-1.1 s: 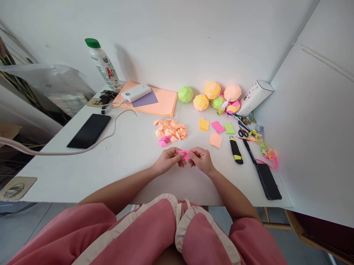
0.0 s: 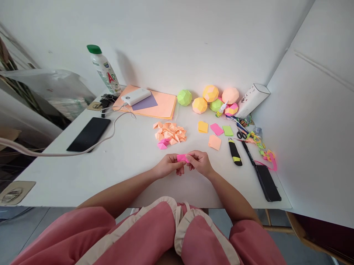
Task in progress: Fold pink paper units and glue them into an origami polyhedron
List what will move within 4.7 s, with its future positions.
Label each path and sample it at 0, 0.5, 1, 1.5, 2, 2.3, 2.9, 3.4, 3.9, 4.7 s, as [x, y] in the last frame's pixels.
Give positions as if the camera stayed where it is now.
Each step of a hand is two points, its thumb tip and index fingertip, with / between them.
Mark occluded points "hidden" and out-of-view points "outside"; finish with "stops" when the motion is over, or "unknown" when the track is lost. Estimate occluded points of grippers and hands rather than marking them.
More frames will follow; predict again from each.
left hand: [187, 163]/[185, 167] [184, 165]/[181, 166] [183, 160]/[179, 163] [184, 164]/[180, 165] [184, 164]/[182, 165] [183, 164]/[181, 165] [185, 158]/[179, 156] [186, 162]/[185, 156] [186, 162]/[186, 155] [185, 161]/[186, 152]
right hand: [187, 156]/[187, 160] [186, 166]/[185, 163] [192, 156]/[192, 155] [189, 165]/[187, 165] [186, 165]/[185, 164] [191, 163]/[189, 162] [187, 160]/[187, 157] [187, 156]/[186, 156] [186, 158]/[187, 158] [187, 156]/[188, 153]

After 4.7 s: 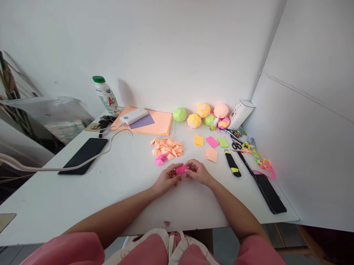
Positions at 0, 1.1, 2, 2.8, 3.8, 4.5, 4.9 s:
left hand: [183, 175]/[183, 166] [176, 168]/[181, 163] [182, 167]/[178, 172] [184, 170]/[182, 173] [182, 169]/[180, 174] [183, 174]/[180, 176] [182, 176]/[180, 176]
right hand: [185, 170]/[185, 167] [185, 172]/[184, 173] [184, 174]/[185, 175] [184, 170]/[185, 172] [184, 169]/[184, 172] [182, 172]/[183, 174] [183, 175]/[183, 175]

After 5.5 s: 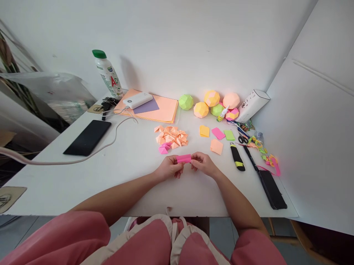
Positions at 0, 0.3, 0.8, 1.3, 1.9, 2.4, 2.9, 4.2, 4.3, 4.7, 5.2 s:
left hand: [185, 164]/[182, 165] [185, 165]/[182, 165] [187, 161]/[179, 158] [185, 168]/[185, 169] [188, 161]/[186, 161] [185, 156]/[184, 159] [184, 154]/[184, 160] [188, 162]/[186, 164] stops
right hand: [191, 162]/[191, 161] [192, 162]/[191, 163] [190, 159]/[190, 161] [194, 153]/[196, 159] [187, 161]/[190, 162] [188, 165]/[190, 156] [187, 165]/[185, 161] [189, 160]/[188, 160] stops

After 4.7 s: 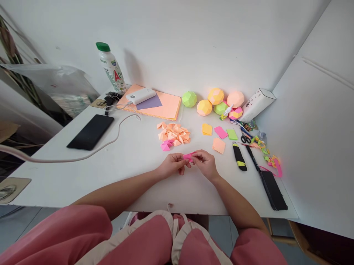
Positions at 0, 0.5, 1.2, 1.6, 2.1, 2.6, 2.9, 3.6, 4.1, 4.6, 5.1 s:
left hand: [190, 160]/[189, 163] [190, 160]/[189, 163] [191, 160]/[188, 165] [190, 161]/[187, 165] [191, 163]/[186, 167] [190, 159]/[186, 164] [189, 161]/[184, 163] [187, 156]/[176, 154] [189, 159]/[192, 157] [189, 160]/[183, 157] [190, 163]/[192, 153]
right hand: [192, 157]/[191, 157] [193, 157]/[192, 157] [192, 157]/[195, 153] [190, 164]/[190, 150] [193, 165]/[191, 151] [190, 160]/[190, 150] [193, 159]/[193, 151] [202, 156]/[201, 150] [194, 156]/[194, 158] [194, 163]/[195, 165] [192, 160]/[192, 162]

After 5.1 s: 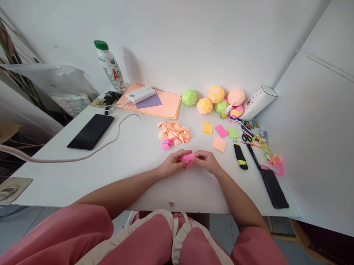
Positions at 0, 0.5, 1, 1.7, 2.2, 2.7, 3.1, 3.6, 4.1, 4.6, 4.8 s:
small pink paper square: [188, 158] [188, 159] [189, 160] [189, 161] [189, 159] [190, 161] [192, 162] [190, 166] [192, 163] [191, 162] [191, 161]
left hand: [190, 162]/[192, 152] [190, 160]/[193, 159] [190, 161]/[193, 162] [190, 161]/[191, 165] [190, 159]/[188, 162] [189, 157]/[187, 159] [189, 157]/[184, 162] [189, 160]/[186, 163] [186, 156]/[185, 158] stops

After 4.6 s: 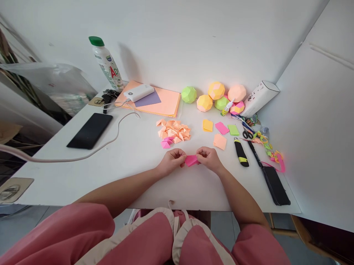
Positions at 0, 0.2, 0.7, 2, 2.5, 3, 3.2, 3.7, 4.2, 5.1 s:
left hand: [188, 157]/[185, 159] [187, 156]/[184, 158] [187, 151]/[184, 152] [188, 157]/[189, 149] [189, 157]/[191, 155] [189, 158]/[190, 161] stops
right hand: [197, 157]/[197, 158] [196, 155]/[196, 155] [193, 155]/[190, 156] [192, 155]/[193, 156] [193, 156]/[194, 156] [193, 155]/[193, 154] [193, 155]/[193, 154] [193, 155]/[194, 156] [195, 153]/[196, 156] [192, 156]/[191, 157]

